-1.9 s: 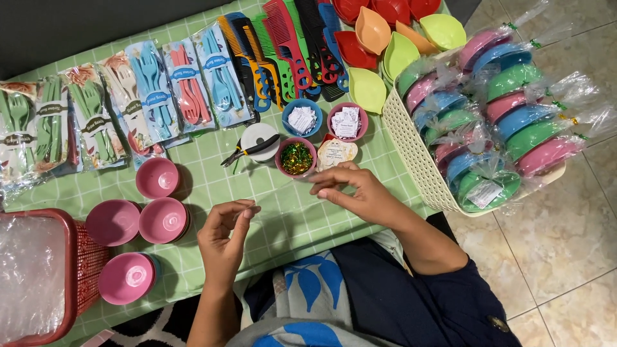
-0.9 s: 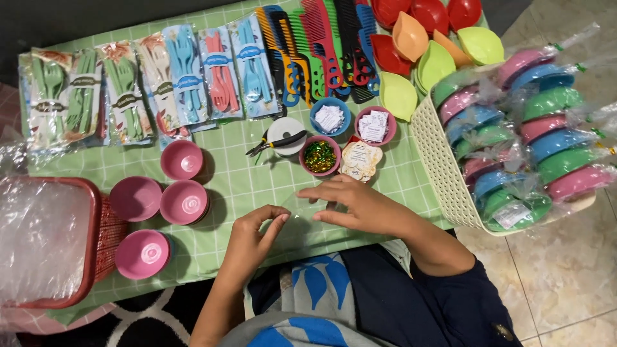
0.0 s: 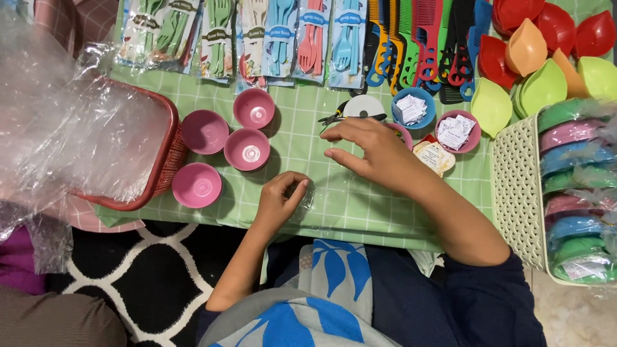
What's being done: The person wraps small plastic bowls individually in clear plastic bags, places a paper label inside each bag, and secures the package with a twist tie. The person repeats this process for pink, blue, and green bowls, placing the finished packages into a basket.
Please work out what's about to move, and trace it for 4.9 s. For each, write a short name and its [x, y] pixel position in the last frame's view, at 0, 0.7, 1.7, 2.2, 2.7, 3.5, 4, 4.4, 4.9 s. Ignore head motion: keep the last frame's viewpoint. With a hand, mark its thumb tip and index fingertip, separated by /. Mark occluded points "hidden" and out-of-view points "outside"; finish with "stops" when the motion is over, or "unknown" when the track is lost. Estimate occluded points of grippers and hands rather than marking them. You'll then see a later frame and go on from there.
clear plastic bag: [310, 200] [321, 200] [321, 200] [321, 200] [321, 200] [325, 194] [326, 184] [347, 170] [362, 148]
small pink bowl: [197, 185] [200, 184] [220, 136] [254, 103] stops
small blue bowl: hidden hidden [245, 188] [245, 188] [230, 197] [381, 90] [374, 93] [386, 98] [414, 67]
left hand: [307, 181]/[309, 184] [229, 186]/[175, 174] [257, 143]/[197, 112] [225, 143]/[204, 131] [214, 200]/[210, 212] [319, 166]/[329, 154] [323, 158]/[328, 158] [346, 110]/[350, 113] [352, 101]/[358, 95]
right hand: [330, 153]/[322, 142] [322, 130]/[315, 116] [328, 127]/[321, 111] [333, 123]/[328, 106] [334, 125]/[330, 109] [403, 73]/[409, 83] [395, 77]/[397, 88] [409, 80]/[411, 93] [445, 54]/[452, 68]

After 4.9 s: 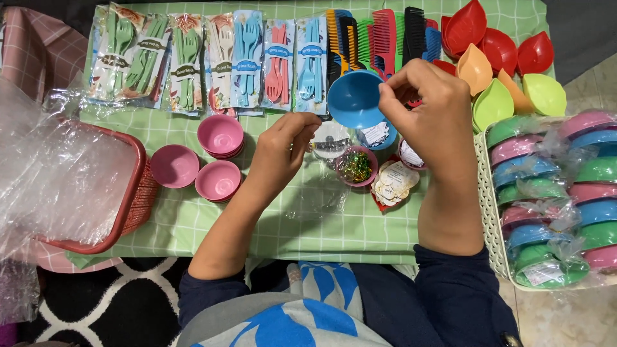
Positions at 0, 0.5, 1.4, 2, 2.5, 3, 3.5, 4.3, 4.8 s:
clear plastic bag: [320, 173] [320, 171] [316, 173] [321, 179] [331, 206] [315, 215] [312, 213] [314, 184] [311, 184]
small blue bowl: [357, 99] [337, 99] [314, 138] [315, 144] [322, 183] [311, 194] [310, 199] [318, 153] [314, 156]
left hand: [311, 129]/[316, 123] [310, 131]/[316, 132] [312, 131]/[302, 107] [300, 123]/[298, 100] [323, 193]/[321, 152] [312, 209]/[316, 181] [308, 186]/[320, 176] [316, 148]/[324, 131] [311, 151]/[320, 131]
right hand: [386, 84]/[394, 97] [361, 84]/[362, 92] [332, 120]/[333, 130] [327, 126]/[328, 124] [328, 163]/[332, 163] [318, 174]/[315, 170] [321, 180]/[321, 181] [377, 132]/[384, 127] [381, 131]/[373, 121]

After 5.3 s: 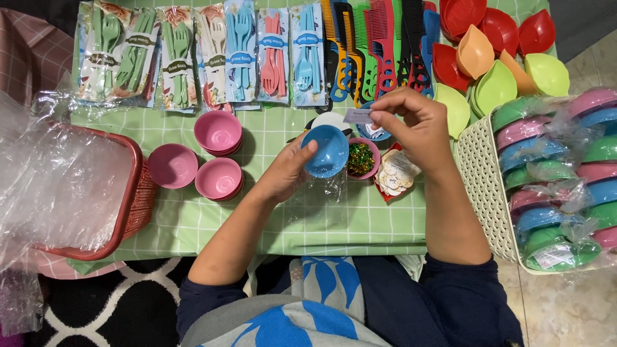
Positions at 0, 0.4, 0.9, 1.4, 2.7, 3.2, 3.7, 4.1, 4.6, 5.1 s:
clear plastic bag: [321, 183] [323, 182] [318, 179] [327, 181] [322, 191] [331, 174] [333, 167] [332, 157] [329, 156] [337, 148]
small blue bowl: [324, 151] [327, 153] [316, 146] [320, 167] [322, 196] [332, 173] [331, 167] [329, 156] [323, 156] [328, 150]
white paper label: [359, 116] [326, 152] [319, 147] [322, 163] [315, 191] [330, 170] [329, 164] [324, 152] [314, 153] [326, 150]
left hand: [317, 142]/[329, 128] [319, 143]/[331, 127] [295, 124]/[326, 118] [298, 141]/[327, 141] [311, 154]/[314, 150] [326, 166]/[336, 143] [327, 169]/[331, 140] [318, 156]/[326, 128] [320, 152]/[328, 126] [314, 144]/[324, 130]
right hand: [369, 116]/[371, 107] [337, 140]/[327, 143] [347, 138]/[333, 126] [339, 144]/[343, 140] [329, 173]/[329, 177] [346, 152]/[348, 151] [355, 147]/[355, 144] [357, 153]/[354, 148] [349, 151]/[343, 143] [358, 143]/[350, 109]

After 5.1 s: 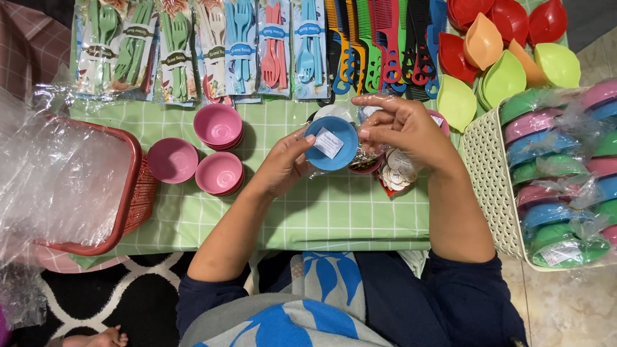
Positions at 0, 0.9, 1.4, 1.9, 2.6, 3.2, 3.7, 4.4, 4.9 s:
clear plastic bag: [339, 142] [340, 168] [338, 191] [335, 197] [333, 205] [340, 197] [348, 194] stops
small blue bowl: [331, 144] [329, 178] [331, 200] [330, 204] [329, 209] [340, 202] [348, 198] [358, 199] [357, 199]
white paper label: [328, 144] [328, 173] [329, 195] [328, 199] [327, 207] [338, 200] hidden hidden hidden
left hand: [316, 137]/[326, 124] [334, 169]/[345, 149] [335, 171]/[351, 167] [330, 183]/[341, 174] [343, 178]/[346, 182] [347, 184]/[344, 168] [346, 186]/[346, 182] [337, 184]/[332, 185] [336, 188]/[334, 188]
right hand: [361, 137]/[353, 101] [356, 145]/[354, 93] [357, 162]/[350, 154] [359, 168]/[349, 171] [354, 184]/[351, 178] [353, 178]/[360, 161] [353, 175]/[358, 166] [340, 188]/[346, 186] [340, 187]/[344, 184]

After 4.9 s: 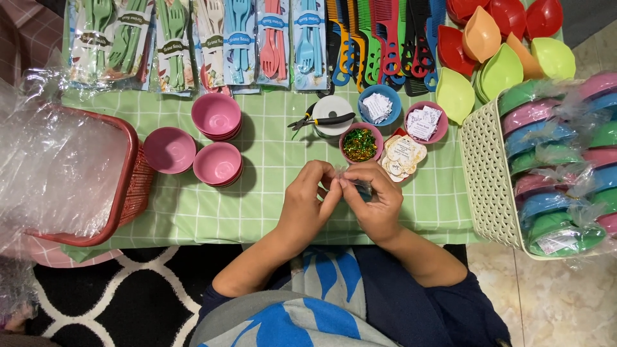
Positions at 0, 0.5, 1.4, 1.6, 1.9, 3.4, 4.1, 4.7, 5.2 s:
clear plastic bag: [349, 183] [345, 184] [347, 181] [349, 180] [349, 181] [352, 185] [341, 201] [317, 181] [317, 178]
small blue bowl: [357, 190] [345, 189] [348, 187] [355, 189] [351, 184] [355, 188] [341, 204] [319, 185] [319, 182]
left hand: [335, 179]/[334, 179] [337, 183]/[327, 172] [343, 180]/[340, 181] [342, 177]/[339, 183] [339, 172]/[342, 179] [339, 170]/[342, 178] [352, 200]/[361, 184] [313, 163]/[323, 166] [312, 158]/[321, 162]
right hand: [340, 177]/[344, 174] [355, 174]/[355, 170] [355, 175]/[357, 167] [347, 178]/[351, 175] [347, 179]/[347, 175] [343, 181]/[348, 176] [349, 183]/[358, 187] [372, 151]/[372, 145] [357, 154]/[361, 151]

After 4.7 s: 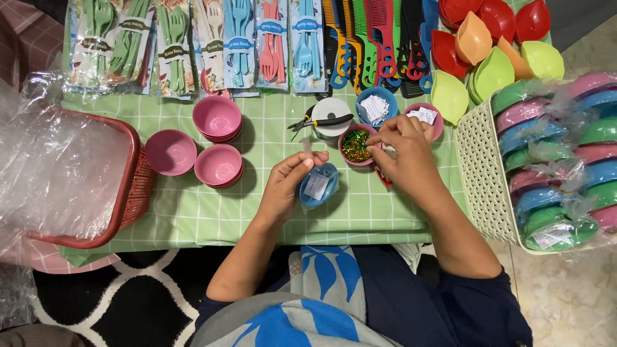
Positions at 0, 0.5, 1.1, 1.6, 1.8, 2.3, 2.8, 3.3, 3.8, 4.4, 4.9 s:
clear plastic bag: [316, 180] [316, 177] [316, 178] [326, 182] [331, 178] [341, 181] [338, 182] [292, 150] [319, 174] [334, 187] [340, 198]
small blue bowl: [318, 184] [318, 181] [318, 183] [327, 186] [332, 184] [339, 187] [327, 184] [290, 152] [319, 175] [334, 190] [341, 202]
white paper label: [316, 186] [316, 183] [316, 186] [324, 187] [328, 184] [337, 189] hidden hidden hidden [333, 193] [343, 206]
gold twist tie: hidden hidden hidden [361, 132] [361, 135] [358, 159] [356, 175] [346, 160] [356, 184] [341, 174] [348, 178]
left hand: [312, 162]/[322, 165] [311, 158]/[320, 162] [312, 160]/[321, 164] [328, 163]/[336, 168] [336, 160]/[345, 164] [347, 167]/[354, 172] [345, 181]/[347, 186] [332, 162]/[333, 163] [329, 162]/[336, 157] [339, 181]/[340, 176] [338, 180]/[346, 177]
right hand: [369, 151]/[369, 144] [355, 154]/[359, 151] [354, 152]/[358, 148] [362, 129]/[360, 124] [365, 132]/[363, 126] [361, 161]/[361, 160] [362, 182]/[362, 175] [357, 161]/[355, 159] [364, 184]/[365, 181] [345, 176]/[348, 176] [347, 173]/[344, 173]

